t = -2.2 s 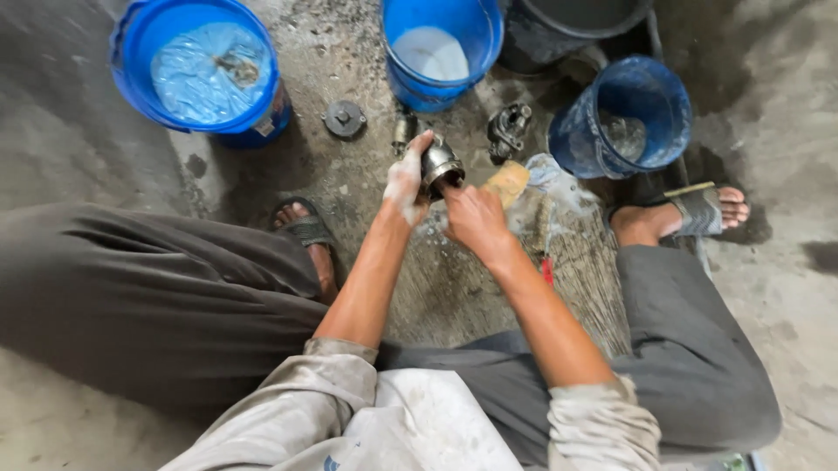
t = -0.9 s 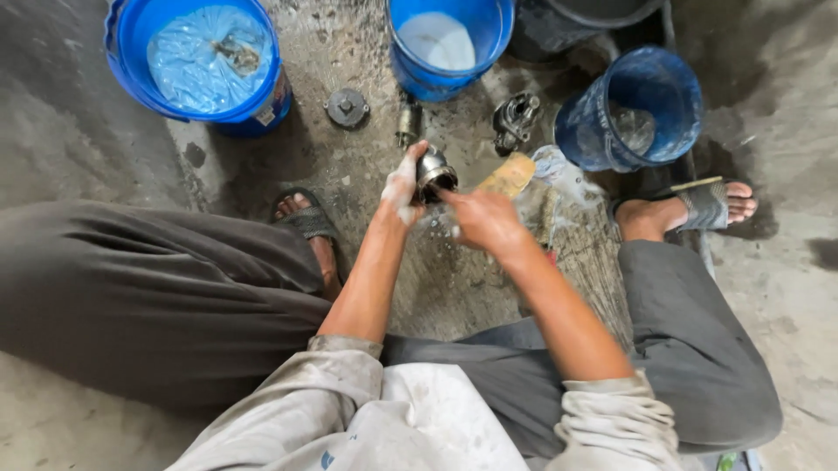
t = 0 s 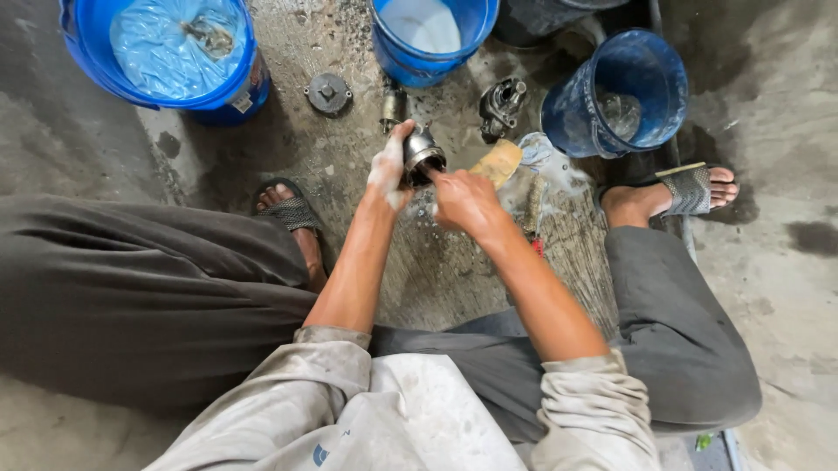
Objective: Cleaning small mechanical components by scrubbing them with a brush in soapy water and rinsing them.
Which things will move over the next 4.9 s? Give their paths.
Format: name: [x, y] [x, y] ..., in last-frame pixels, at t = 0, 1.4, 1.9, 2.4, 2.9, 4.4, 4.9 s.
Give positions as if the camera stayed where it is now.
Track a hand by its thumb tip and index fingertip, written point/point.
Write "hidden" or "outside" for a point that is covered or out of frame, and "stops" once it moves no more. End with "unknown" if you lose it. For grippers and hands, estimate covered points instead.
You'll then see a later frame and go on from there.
cylindrical metal motor housing: [422, 153] [386, 126] [388, 128] [404, 142] [402, 156] [402, 137] [385, 118]
yellow sponge: [496, 165] [466, 164] [440, 113] [408, 122] [395, 122] [422, 107] outside
left hand: [412, 114]/[415, 137] [353, 83]/[378, 95] [361, 77]/[385, 112] [380, 109]/[399, 109] [402, 103]/[425, 136] [390, 73]/[404, 116] [345, 77]/[381, 91]
right hand: [446, 207]/[435, 180] [463, 204]/[465, 157] [431, 140]/[455, 106] [388, 134]/[400, 109] [370, 135]/[393, 120] [410, 106]/[434, 92] [403, 11]/outside

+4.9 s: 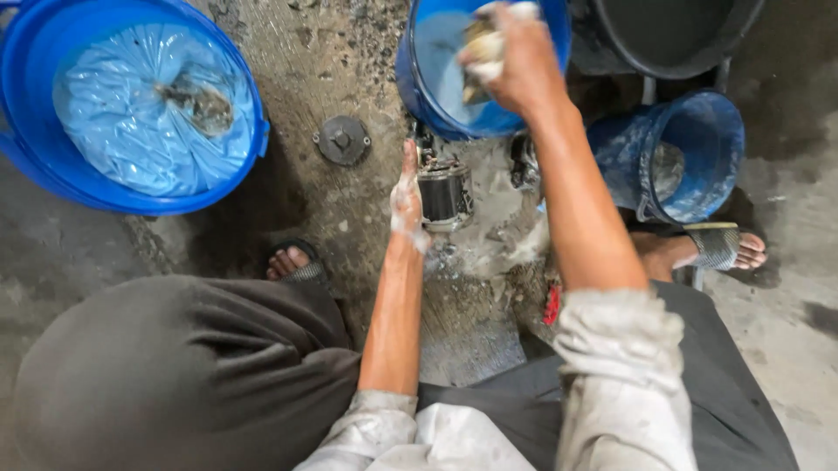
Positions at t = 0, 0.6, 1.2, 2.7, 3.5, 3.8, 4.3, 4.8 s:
cylindrical metal motor housing: [444, 195] [429, 162] [462, 167] [510, 219] [522, 225] [540, 248] [571, 282] [578, 281]
yellow sponge: [482, 58] [460, 82] [496, 213] [524, 286] [500, 253] [500, 270] hidden hidden
left hand: [405, 148]/[438, 155] [402, 165]/[392, 131] [433, 143]/[472, 146] [493, 185]/[527, 196] [511, 194]/[538, 204] [558, 244]/[563, 219] [580, 314]/[603, 249] [593, 317]/[616, 243]
right hand: [479, 65]/[473, 15] [451, 85]/[452, 83] [473, 246]/[513, 213] [537, 314]/[536, 297] [500, 274]/[509, 239] [489, 276]/[508, 278] [491, 295]/[515, 300] [480, 281]/[509, 275]

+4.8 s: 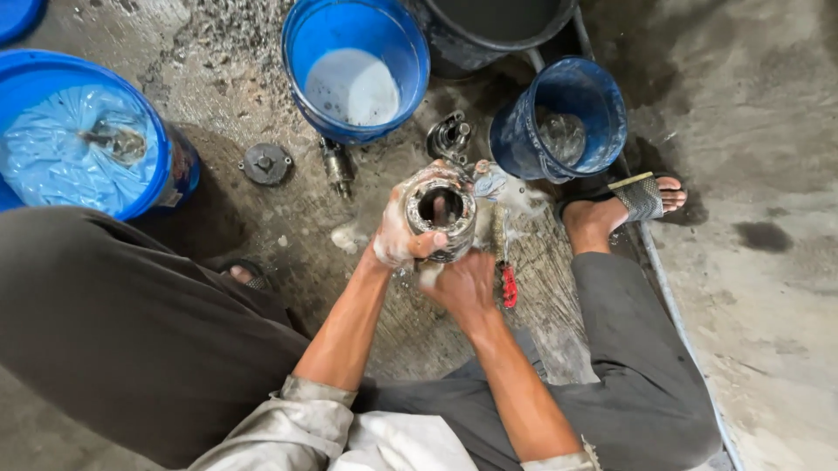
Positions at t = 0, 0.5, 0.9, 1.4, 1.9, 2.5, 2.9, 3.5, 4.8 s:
cylindrical metal motor housing: [440, 217] [441, 216] [444, 226] [453, 225] [446, 225] [397, 173] [422, 177] [411, 184] [413, 190]
yellow sponge: hidden hidden hidden hidden hidden [495, 248] [439, 238] [422, 245] [451, 156]
left hand: [457, 242]/[465, 179] [447, 243]/[462, 182] [447, 250]/[465, 197] [459, 253]/[473, 202] [453, 250]/[468, 197] [351, 146]/[404, 145] [386, 143]/[428, 149] [378, 150]/[416, 161] [388, 159]/[431, 161]
right hand: [416, 275]/[444, 265] [417, 266]/[431, 260] [414, 260]/[435, 263] [430, 238]/[429, 250] [416, 260]/[439, 237] [474, 274]/[489, 211] [439, 272]/[442, 213] [444, 276]/[435, 229] [425, 169]/[440, 130]

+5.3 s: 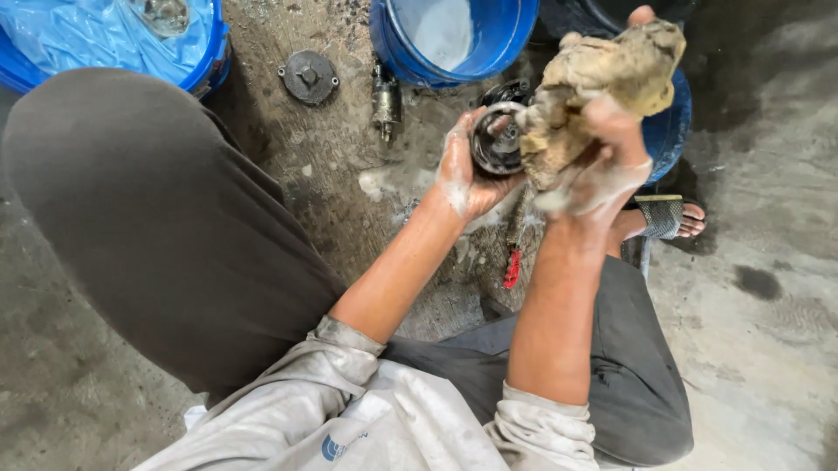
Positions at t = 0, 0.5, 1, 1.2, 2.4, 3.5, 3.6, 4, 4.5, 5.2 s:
cylindrical metal motor housing: [500, 139] [501, 137] [501, 139] [500, 138] [511, 126] [523, 148] [523, 151] [546, 166] [559, 174] [572, 188]
yellow sponge: [596, 94] [630, 80] [594, 57] [593, 61] [584, 145] [555, 187] [549, 190] [576, 205] [578, 211] [561, 211]
left hand: [483, 101]/[515, 116] [478, 115]/[510, 114] [479, 115]/[513, 115] [476, 113]/[513, 112] [493, 92]/[500, 99] [535, 96]/[520, 84] [542, 101]/[524, 86] [566, 124]/[554, 103] [564, 158]/[560, 109] [594, 228]/[580, 150]
right hand: [552, 188]/[579, 128] [631, 106]/[576, 53] [630, 35]/[556, 69] [584, 28]/[562, 38] [572, 161]/[593, 123] [541, 204]/[546, 182] [535, 206]/[535, 188] [554, 190]/[603, 197] [561, 206]/[581, 203] [534, 222]/[548, 216]

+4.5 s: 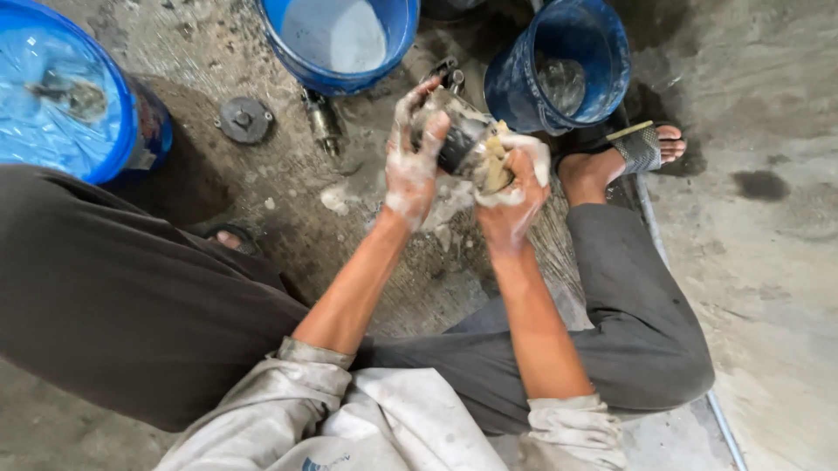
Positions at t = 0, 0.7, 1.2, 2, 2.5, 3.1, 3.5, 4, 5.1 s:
cylindrical metal motor housing: [457, 136] [464, 142] [463, 155] [459, 150] [433, 175] [428, 200] [428, 195] [417, 199] [413, 205]
yellow sponge: [496, 162] [514, 174] [496, 201] [478, 184] [468, 197] [456, 220] hidden hidden hidden
left hand: [448, 119]/[434, 81] [502, 169]/[455, 106] [493, 184]/[417, 65] [469, 141]/[421, 83] [425, 136]/[415, 129] [430, 170]/[409, 156] [439, 170]/[423, 156] [402, 164]/[413, 170] [398, 175]/[410, 161]
right hand: [481, 165]/[494, 154] [491, 194]/[507, 183] [480, 217]/[483, 202] [457, 203]/[464, 176] [456, 218]/[474, 192] [444, 221]/[463, 183] [436, 214]/[460, 177] [427, 200]/[445, 171] [417, 211]/[425, 181]

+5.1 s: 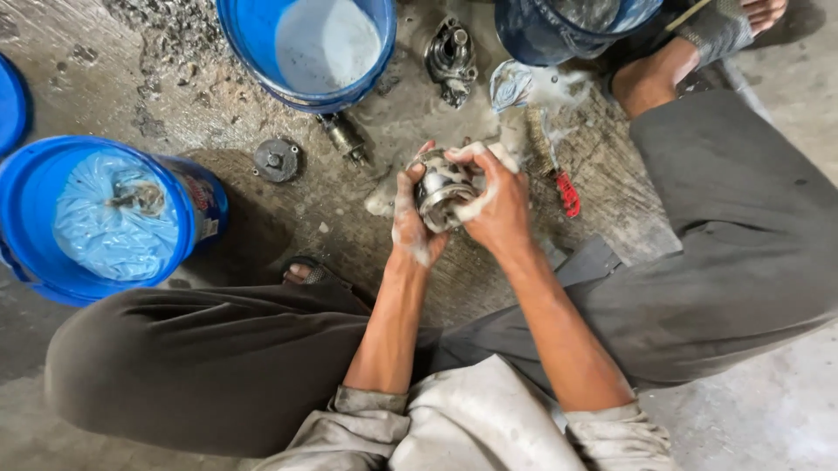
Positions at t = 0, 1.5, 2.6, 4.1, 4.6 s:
cylindrical metal motor housing: [444, 191] [439, 178] [433, 160] [383, 166] [391, 160]
yellow sponge: hidden hidden hidden [360, 139] [395, 150]
left hand: [420, 166]/[431, 143] [409, 139]/[423, 147] [400, 135]/[424, 138] [390, 130]/[388, 127] [419, 178]/[382, 109]
right hand: [451, 196]/[450, 163] [429, 171]/[437, 150] [427, 163]/[432, 131] [395, 173]/[366, 117] [424, 218]/[375, 121]

